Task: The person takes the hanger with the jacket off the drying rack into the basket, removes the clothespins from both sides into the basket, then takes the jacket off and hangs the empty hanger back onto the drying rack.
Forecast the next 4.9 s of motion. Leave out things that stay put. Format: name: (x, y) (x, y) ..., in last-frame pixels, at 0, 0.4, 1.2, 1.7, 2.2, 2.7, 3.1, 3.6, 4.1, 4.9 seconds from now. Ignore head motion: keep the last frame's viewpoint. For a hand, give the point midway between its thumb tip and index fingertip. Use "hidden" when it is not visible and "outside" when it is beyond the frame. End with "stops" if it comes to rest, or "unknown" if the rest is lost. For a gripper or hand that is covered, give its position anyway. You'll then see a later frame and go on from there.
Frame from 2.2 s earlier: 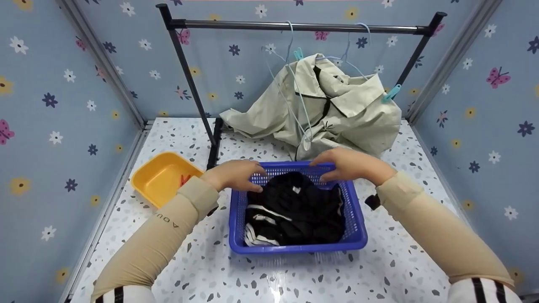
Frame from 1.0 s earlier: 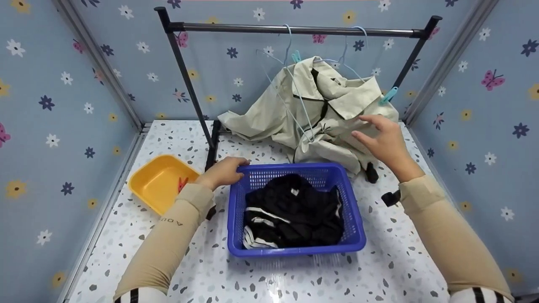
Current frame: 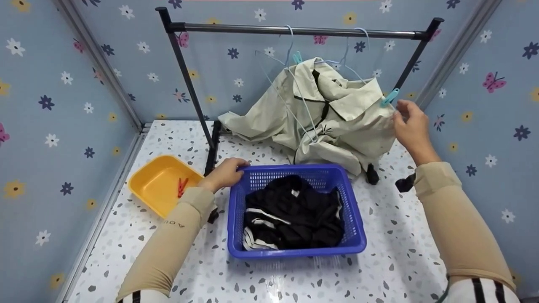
beige collared jacket: (329, 118) (329, 117) (330, 118) (327, 118) (328, 118) (329, 114) (328, 111) (328, 113) (327, 121) (324, 131)
light blue wire hanger: (344, 65) (345, 64) (345, 66) (340, 65) (342, 65) (341, 57) (338, 50) (339, 54) (338, 64) (333, 87)
teal clothespin: (297, 58) (297, 58) (297, 58) (297, 58) (297, 58) (294, 55) (292, 53) (292, 56) (290, 66) (283, 93)
teal clothespin: (390, 98) (390, 98) (390, 98) (387, 96) (390, 95) (393, 86) (391, 77) (390, 80) (388, 90) (388, 109)
right hand: (389, 102) (384, 102) (383, 103) (379, 102) (381, 102) (384, 92) (384, 83) (382, 86) (381, 95) (382, 114)

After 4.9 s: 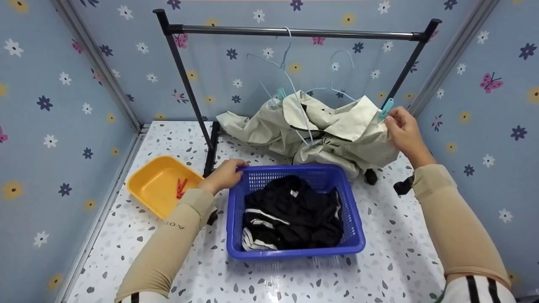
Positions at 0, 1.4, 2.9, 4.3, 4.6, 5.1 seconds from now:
beige collared jacket: (323, 131) (315, 141) (303, 138) (294, 149) (291, 157) (291, 161)
light blue wire hanger: (331, 88) (316, 107) (299, 95) (291, 116) (288, 135) (288, 153)
teal clothespin: (281, 93) (266, 115) (240, 105) (231, 131) (230, 153) (232, 170)
teal clothespin: (386, 109) (373, 124) (362, 109) (356, 130) (351, 146) (347, 165)
left hand: (239, 165) (253, 131) (235, 114) (225, 142) (223, 164) (225, 182)
right hand: (380, 115) (368, 129) (356, 115) (353, 138) (350, 154) (346, 172)

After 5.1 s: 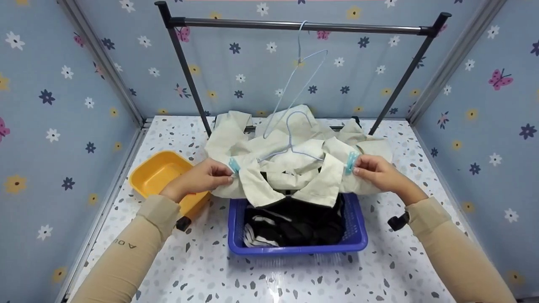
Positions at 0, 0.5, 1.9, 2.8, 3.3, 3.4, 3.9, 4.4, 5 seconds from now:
light blue wire hanger: (291, 150) (291, 161) stops
teal clothespin: (234, 166) (236, 173) (239, 173) (238, 172) (228, 164) (224, 163) (202, 162) (186, 167) (183, 178)
teal clothespin: (350, 162) (347, 173) (345, 178) stops
left hand: (227, 178) (228, 185) (232, 167) (229, 165) (219, 155) (215, 155) (196, 154) (186, 161) (184, 178)
right hand: (349, 169) (344, 179) (341, 180) stops

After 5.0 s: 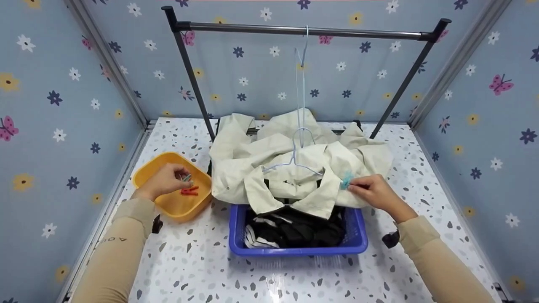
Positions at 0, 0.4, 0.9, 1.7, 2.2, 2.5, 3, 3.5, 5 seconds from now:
beige collared jacket: (297, 162) (297, 162) (297, 162) (298, 162) (298, 162) (298, 161) (298, 161) (310, 161) (295, 155)
light blue wire hanger: (294, 163) (294, 163) (294, 164) (295, 163) (294, 164) (294, 163) (294, 163) (310, 169) (294, 164)
teal clothespin: (185, 178) (190, 183) (190, 204) stops
left hand: (187, 179) (189, 185) (191, 171) (213, 157) (235, 158) (249, 159) (278, 160) (304, 158) (345, 173)

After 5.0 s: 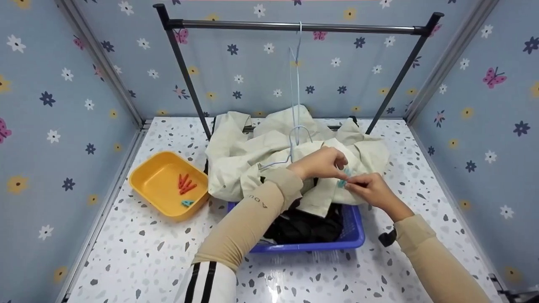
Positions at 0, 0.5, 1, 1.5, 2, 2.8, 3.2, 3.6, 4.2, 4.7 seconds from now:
beige collared jacket: (291, 151) (291, 152) (291, 152) (292, 152) (289, 150) (312, 157) (298, 159) stops
light blue wire hanger: (291, 161) (290, 161) (291, 161) (291, 160) (291, 153) (311, 168) (293, 161) stops
teal clothespin: (343, 178) (343, 178) (344, 178) (351, 173) (340, 166) (304, 159) (282, 158) (252, 157) (221, 159) (201, 163)
left hand: (341, 169) (342, 172) (342, 169) (348, 166) (337, 163) (301, 153) (278, 151) (251, 149) (218, 153) (197, 156)

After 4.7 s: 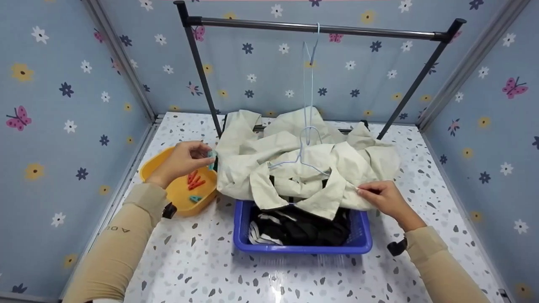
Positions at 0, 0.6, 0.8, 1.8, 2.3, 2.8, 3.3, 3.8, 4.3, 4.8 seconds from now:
teal clothespin: (211, 160) (189, 168) (187, 172) (209, 190) (209, 190) (209, 190) hidden hidden hidden hidden
left hand: (208, 153) (189, 159) (188, 165) (191, 170) (209, 161) (235, 170) (243, 175) stops
right hand: (352, 187) (352, 188) (352, 188) (352, 188) (352, 188) (352, 188) (352, 187) (344, 172) (318, 164) (298, 161)

